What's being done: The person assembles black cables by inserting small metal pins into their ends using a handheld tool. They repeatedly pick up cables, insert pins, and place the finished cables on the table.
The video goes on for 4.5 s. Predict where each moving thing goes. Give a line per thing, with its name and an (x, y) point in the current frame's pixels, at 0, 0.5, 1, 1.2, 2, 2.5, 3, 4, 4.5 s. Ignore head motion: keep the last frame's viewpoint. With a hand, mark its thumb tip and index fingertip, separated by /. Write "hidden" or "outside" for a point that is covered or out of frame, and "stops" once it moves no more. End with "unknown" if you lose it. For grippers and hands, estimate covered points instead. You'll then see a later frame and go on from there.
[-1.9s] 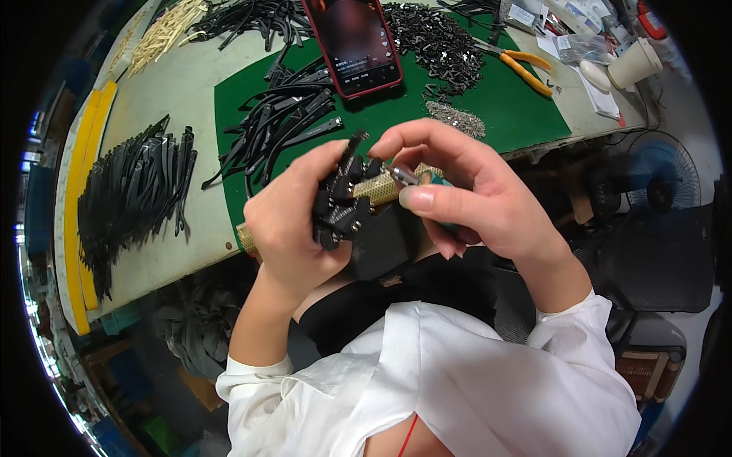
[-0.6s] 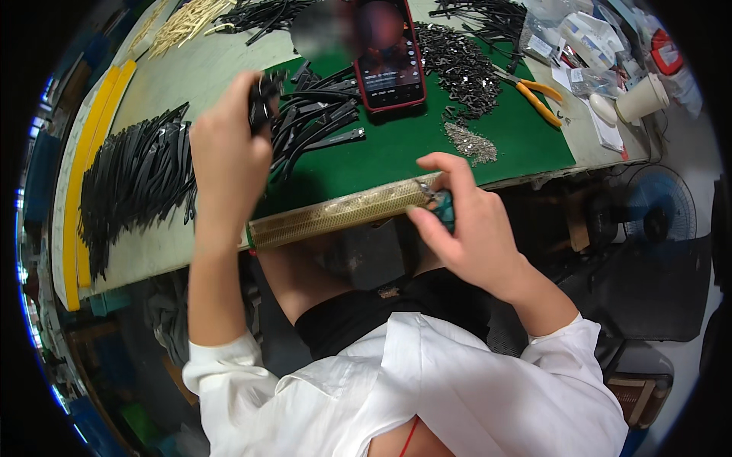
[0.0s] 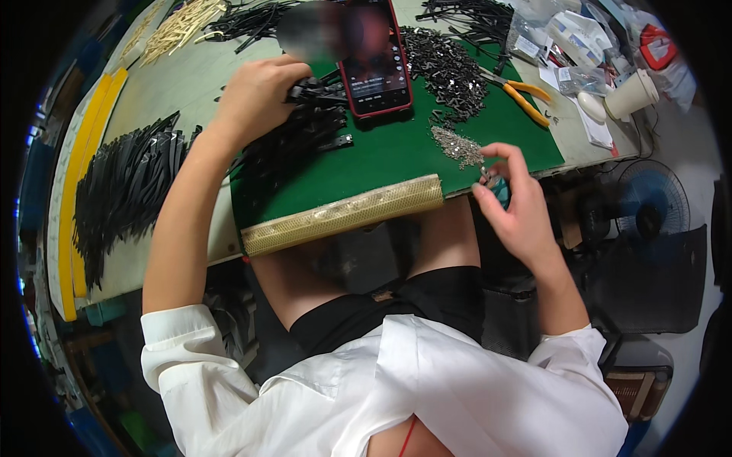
teal-handled hand tool: (498, 189) (477, 182) (484, 180) (484, 180) (465, 165) (412, 202) (394, 200) (467, 199) (489, 181)
bundle of black cables: (304, 94) (310, 199) (332, 194) (330, 194) (315, 188) (337, 212) (350, 208) (223, 155) (205, 151)
left hand: (291, 96)/(307, 75) (349, 218)/(343, 187) (359, 204)/(355, 180) (357, 205)/(355, 177) (358, 191)/(344, 175) (353, 190)/(348, 160) (340, 204)/(342, 165) (222, 172)/(216, 152) (210, 164)/(202, 147)
right hand: (477, 189)/(487, 152) (475, 193)/(466, 164) (482, 187)/(471, 167) (480, 185)/(469, 166) (456, 176)/(440, 156) (400, 206)/(378, 173) (375, 205)/(386, 157) (446, 201)/(451, 168) (479, 185)/(481, 153)

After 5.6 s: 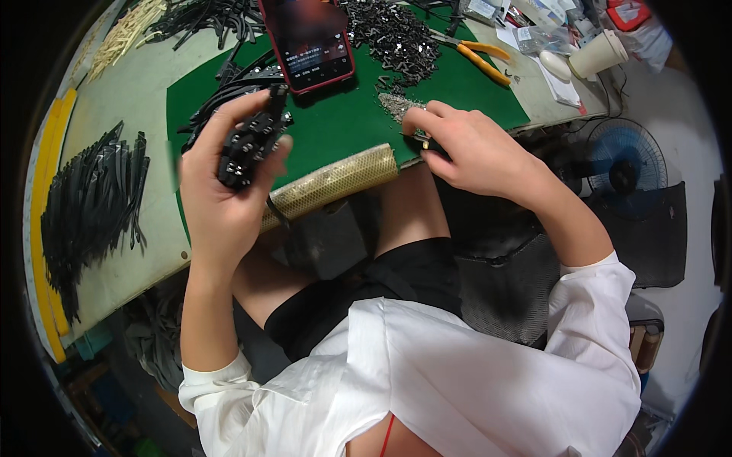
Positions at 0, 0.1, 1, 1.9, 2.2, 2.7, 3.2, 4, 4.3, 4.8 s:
teal-handled hand tool: (432, 145) (429, 144) (375, 172) (420, 168) (431, 163) (443, 141) (419, 139) (408, 134) (390, 147) (356, 188)
bundle of black cables: (248, 146) (256, 154) (298, 191) (164, 173) (263, 128) (253, 120) (187, 124) (229, 161) (276, 194) (296, 214)
left hand: (286, 141)/(269, 103) (289, 151)/(275, 116) (291, 183)/(297, 130) (201, 137)/(181, 128) (250, 145)/(248, 123) (232, 146)/(233, 118) (221, 129)/(213, 116) (271, 160)/(259, 121) (270, 180)/(269, 136) (317, 186)/(280, 139)
right hand: (430, 149)/(413, 132) (430, 149)/(413, 130) (360, 174)/(328, 141) (397, 176)/(400, 135) (405, 170)/(407, 133) (438, 150)/(426, 128) (419, 142)/(407, 126) (412, 137)/(398, 120) (372, 167)/(347, 134) (342, 197)/(311, 157)

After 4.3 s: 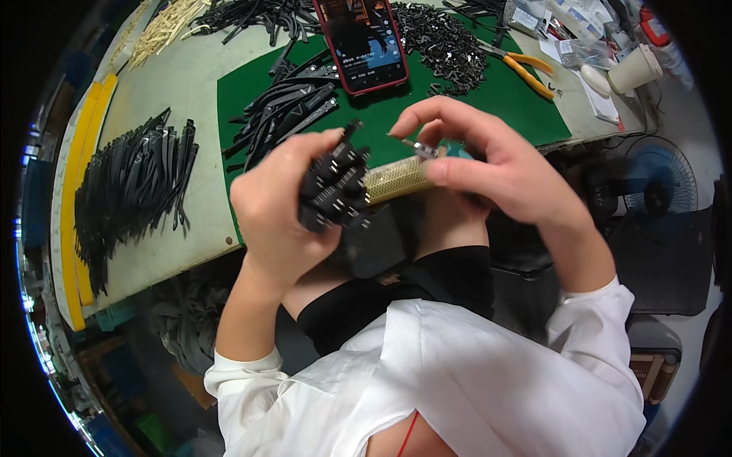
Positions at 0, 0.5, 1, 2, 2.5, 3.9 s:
teal-handled hand tool: (446, 153) (416, 188) (399, 179) (477, 177) (498, 155) (428, 179)
bundle of black cables: (335, 189) (354, 209) (360, 198) (314, 91) (248, 82) (345, 199)
left hand: (329, 174)/(332, 132) (374, 184)/(345, 136) (342, 192)/(348, 152) (293, 105)/(283, 90) (288, 102)/(291, 71) (351, 174)/(348, 139)
right hand: (429, 171)/(406, 138) (403, 196)/(373, 156) (383, 192)/(390, 136) (453, 181)/(458, 138) (496, 164)/(485, 143) (415, 191)/(384, 157)

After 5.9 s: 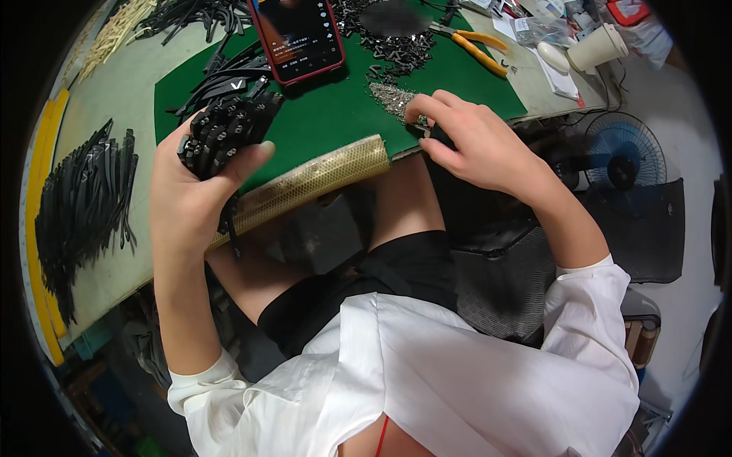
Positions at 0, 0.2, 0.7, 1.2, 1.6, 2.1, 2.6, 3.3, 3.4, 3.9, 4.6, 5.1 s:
teal-handled hand tool: (432, 133) (430, 130) (425, 129) (419, 137) (420, 137) (413, 132) (372, 149) (336, 170) (331, 174) (431, 149) (427, 134) (416, 127)
bundle of black cables: (224, 133) (219, 131) (214, 129) (215, 130) (223, 128) (230, 133) (226, 148) (291, 185) (290, 178) (226, 111) (253, 95) (232, 124)
left hand: (265, 149)/(253, 119) (267, 155)/(254, 123) (267, 143)/(253, 108) (265, 129)/(247, 99) (269, 128)/(250, 102) (270, 134)/(250, 114) (278, 157)/(263, 132) (269, 191)/(276, 143) (271, 183)/(271, 143) (220, 128)/(207, 115) (299, 107)/(265, 89) (288, 128)/(274, 97)
right hand: (429, 140)/(415, 118) (426, 138)/(416, 117) (423, 135)/(413, 114) (418, 144)/(408, 123) (421, 140)/(407, 122) (415, 137)/(402, 119) (353, 159)/(326, 131) (312, 182)/(319, 117) (312, 186)/(318, 123) (407, 153)/(415, 104) (425, 138)/(411, 120) (416, 134)/(403, 114)

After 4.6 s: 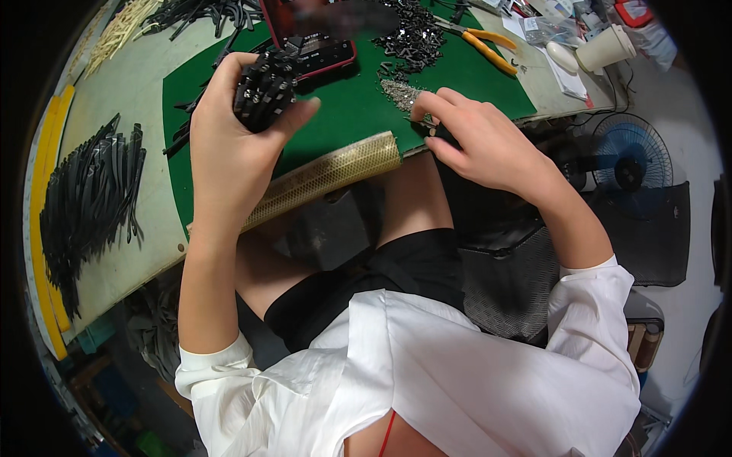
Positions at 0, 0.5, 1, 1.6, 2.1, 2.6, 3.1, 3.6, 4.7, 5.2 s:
teal-handled hand tool: (438, 131) (428, 124) (401, 154) (371, 173) (414, 154) (447, 130) (445, 136) (424, 127) (350, 165) (406, 169)
bundle of black cables: (265, 89) (245, 118) (291, 176) (320, 198) (241, 98) (247, 102) (244, 122) (237, 128) (296, 173) (252, 55)
left hand: (312, 102)/(277, 83) (302, 123)/(288, 91) (304, 164)/(299, 111) (309, 182)/(310, 129) (247, 113)/(231, 94) (254, 122)/(244, 106) (279, 145)/(274, 112) (288, 139)/(272, 111) (290, 171)/(288, 134) (245, 68)/(248, 44)
right hand: (436, 136)/(422, 117) (427, 132)/(414, 112) (388, 167)/(350, 123) (363, 166)/(363, 133) (391, 165)/(403, 109) (445, 140)/(436, 116) (443, 142)/(431, 120) (430, 133)/(413, 114) (328, 179)/(336, 119) (376, 178)/(383, 126)

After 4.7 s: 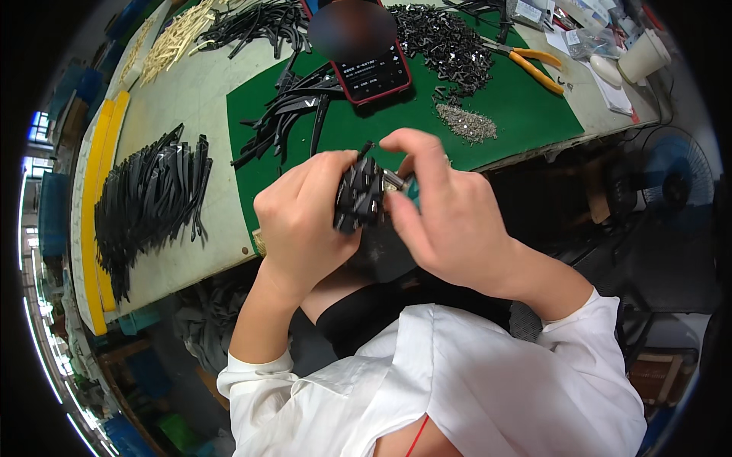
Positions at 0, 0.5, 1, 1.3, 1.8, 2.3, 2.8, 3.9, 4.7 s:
teal-handled hand tool: (407, 187) (459, 191) (504, 151) (499, 156) (488, 152) (490, 146) (497, 73) (471, 142) (503, 155)
bundle of black cables: (359, 194) (316, 78) (253, 82) (272, 124) (249, 135) (264, 134) (241, 148) (195, 162) (195, 162)
single black cable: hidden hidden hidden (330, 110) (303, 81) (307, 86) (443, 132) (432, 167) (363, 150)
left hand: (353, 190)/(352, 157) (307, 89)/(309, 66) (259, 89)/(263, 65) (316, 149)/(319, 104) (308, 126)/(289, 97) (325, 121)/(297, 91) (277, 137)/(248, 110) (428, 187)/(418, 127) (370, 164)/(365, 138)
right hand: (388, 199)/(394, 145) (432, 199)/(438, 150) (489, 158)/(493, 124) (498, 165)/(486, 143) (487, 159)/(475, 138) (466, 158)/(458, 124) (453, 76)/(461, 36) (443, 143)/(444, 104) (502, 161)/(487, 142)

